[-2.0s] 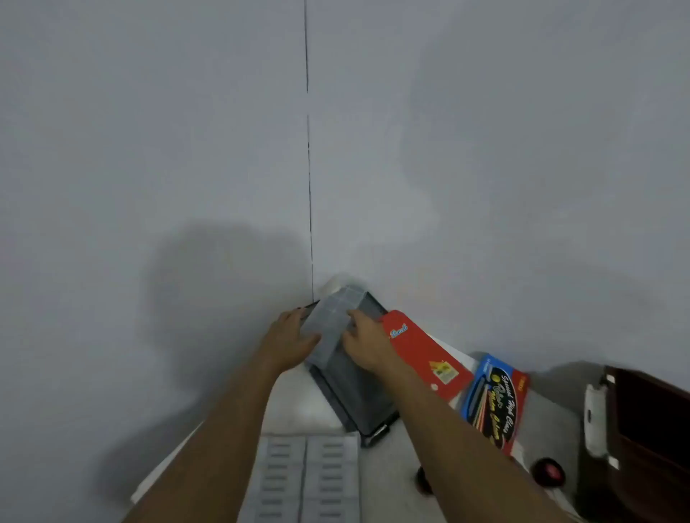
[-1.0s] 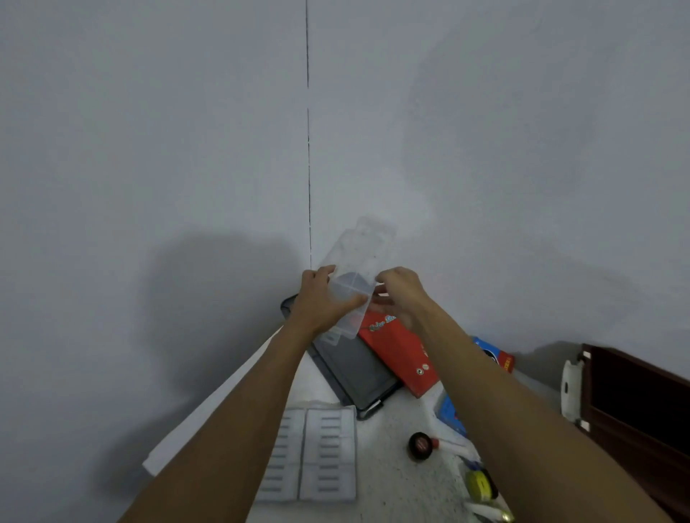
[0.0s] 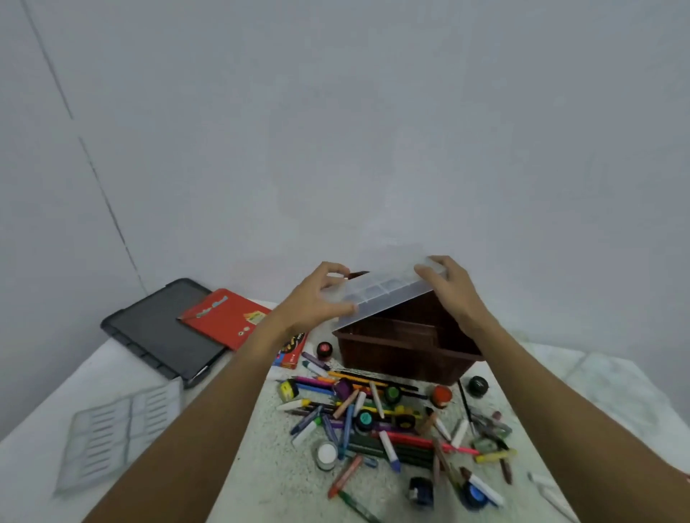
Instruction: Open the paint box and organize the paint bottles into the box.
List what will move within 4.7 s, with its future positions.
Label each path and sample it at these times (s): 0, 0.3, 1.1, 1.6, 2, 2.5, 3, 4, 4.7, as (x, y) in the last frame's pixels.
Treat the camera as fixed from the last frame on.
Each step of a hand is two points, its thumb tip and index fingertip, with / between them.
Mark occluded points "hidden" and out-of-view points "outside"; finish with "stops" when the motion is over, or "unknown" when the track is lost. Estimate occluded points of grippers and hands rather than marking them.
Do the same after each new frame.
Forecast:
clear plastic paint box: (383, 291) (435, 314) (449, 454) outside outside outside (422, 521) (421, 516) (421, 516)
blue paint bottle: (474, 495) (474, 495) (474, 495) (474, 495) (474, 495) (474, 495) (474, 495) (473, 482) (499, 511)
left hand: (358, 305)/(351, 273) (395, 303)/(403, 306) (402, 399)/(396, 417) (383, 496)/(370, 504) (370, 520)/outside outside/(364, 511) outside/(368, 473) stops
right hand: (419, 262)/(425, 259) (493, 298)/(489, 293) (521, 447)/(514, 456) outside outside outside (491, 508)/(497, 521) (472, 479)/(477, 475) (500, 521)/(500, 504)

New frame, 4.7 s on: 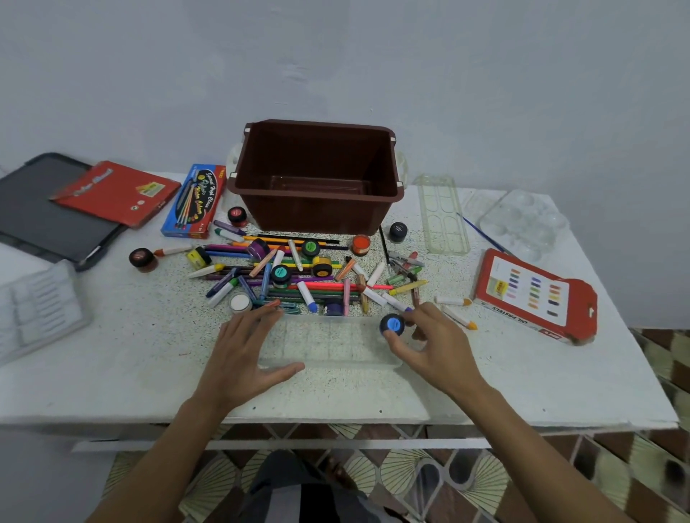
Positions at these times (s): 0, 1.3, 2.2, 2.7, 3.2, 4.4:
dark violet paint bottle: (334, 310) (334, 310) (362, 300) (397, 342) (392, 347) (388, 349)
right hand: (390, 331)/(397, 320) (357, 309)/(360, 292) (355, 316)/(362, 298) (395, 361)/(394, 344) (389, 364)/(391, 349) (406, 237)/(405, 222)

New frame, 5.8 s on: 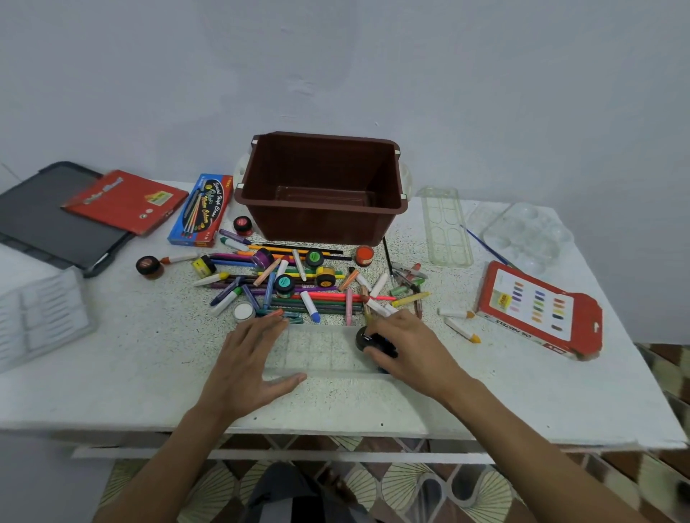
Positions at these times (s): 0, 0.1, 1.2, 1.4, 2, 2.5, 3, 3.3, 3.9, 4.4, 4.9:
orange paint bottle: (363, 256) (363, 256) (361, 257) (361, 257) (375, 271) (365, 341) (366, 354) stops
left hand: (303, 375)/(286, 323) (303, 375)/(286, 323) (302, 377)/(285, 323) (302, 377)/(285, 323) (301, 376)/(286, 323) (300, 375)/(284, 324) (300, 375)/(285, 324) (301, 375)/(285, 323) (301, 376)/(285, 324) (315, 306)/(315, 278) (329, 278)/(333, 264)
right hand: (367, 349)/(368, 340) (367, 351)/(367, 342) (369, 261)/(363, 252) (369, 267)/(355, 246) (371, 279)/(363, 258) (361, 359)/(368, 345) (362, 369)/(367, 356) (363, 368)/(369, 358) (370, 377)/(384, 326) stops

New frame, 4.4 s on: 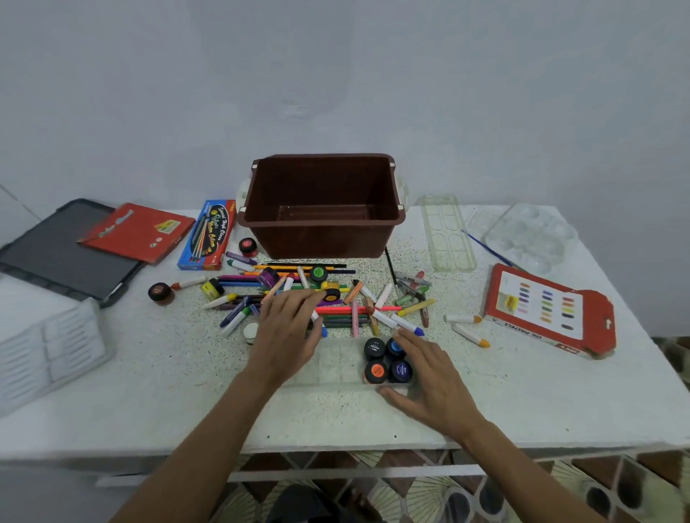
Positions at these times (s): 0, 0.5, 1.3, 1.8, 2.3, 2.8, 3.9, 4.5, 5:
golden yellow paint bottle: (331, 293) (335, 290) (353, 356) (353, 351) stops
green paint bottle: (318, 274) (318, 274) (318, 274) (318, 274) (318, 274) (320, 274) (340, 368) (353, 369) (352, 368)
left hand: (321, 321)/(320, 293) (334, 292)/(337, 278) (353, 352)/(350, 343) (349, 344)/(351, 337) (339, 320)/(340, 315) (322, 275)/(328, 262) (349, 375)/(336, 361) (348, 361)/(340, 361) (300, 310)/(296, 292)

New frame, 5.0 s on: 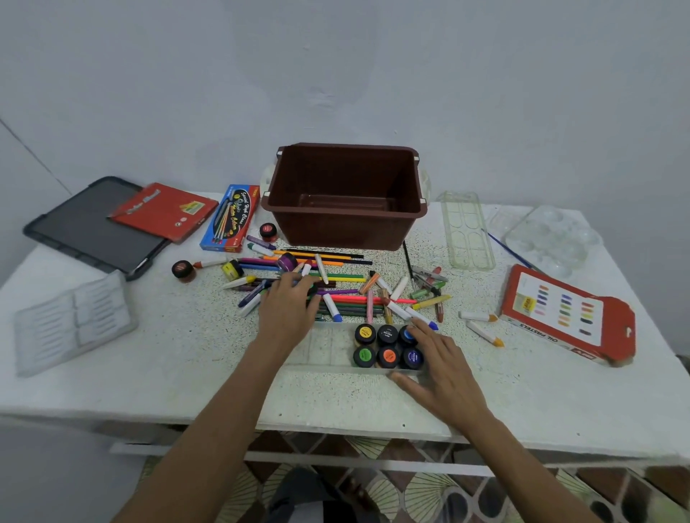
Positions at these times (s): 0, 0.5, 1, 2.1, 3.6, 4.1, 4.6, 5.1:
teal paint bottle: (309, 289) (324, 307) (341, 336) stops
white paint bottle: (269, 313) (269, 313) (269, 313) (270, 312) (338, 355) stops
left hand: (316, 296)/(313, 278) (330, 318)/(327, 298) (344, 346)/(341, 332) (277, 311)/(269, 299) (328, 363)/(334, 344) (319, 332)/(324, 324) (293, 268)/(290, 248) (295, 269)/(286, 258)

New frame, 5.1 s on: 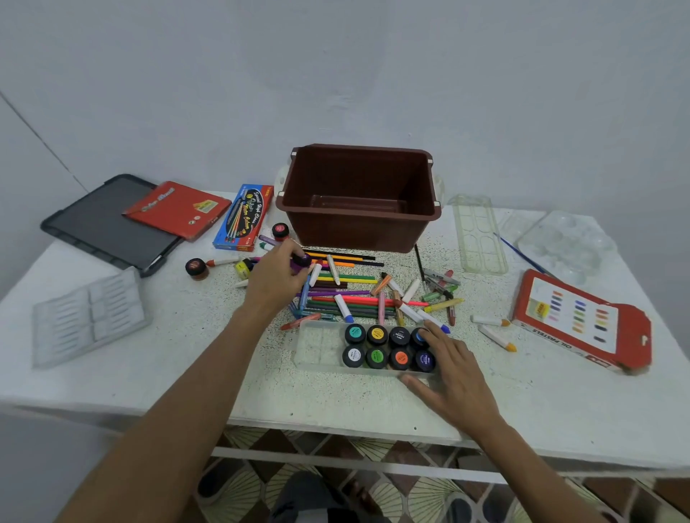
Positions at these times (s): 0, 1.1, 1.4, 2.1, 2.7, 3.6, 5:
purple paint bottle: (299, 260) (333, 336) stops
lemon yellow paint bottle: (244, 269) (244, 269) (244, 269) (242, 267) (240, 265) (318, 350) (328, 354)
left hand: (308, 269)/(300, 258) (332, 351)/(329, 332) (335, 348)/(329, 331) (254, 266)/(257, 249) (249, 270)/(246, 261) (320, 367)/(316, 352) (247, 286)/(248, 283)

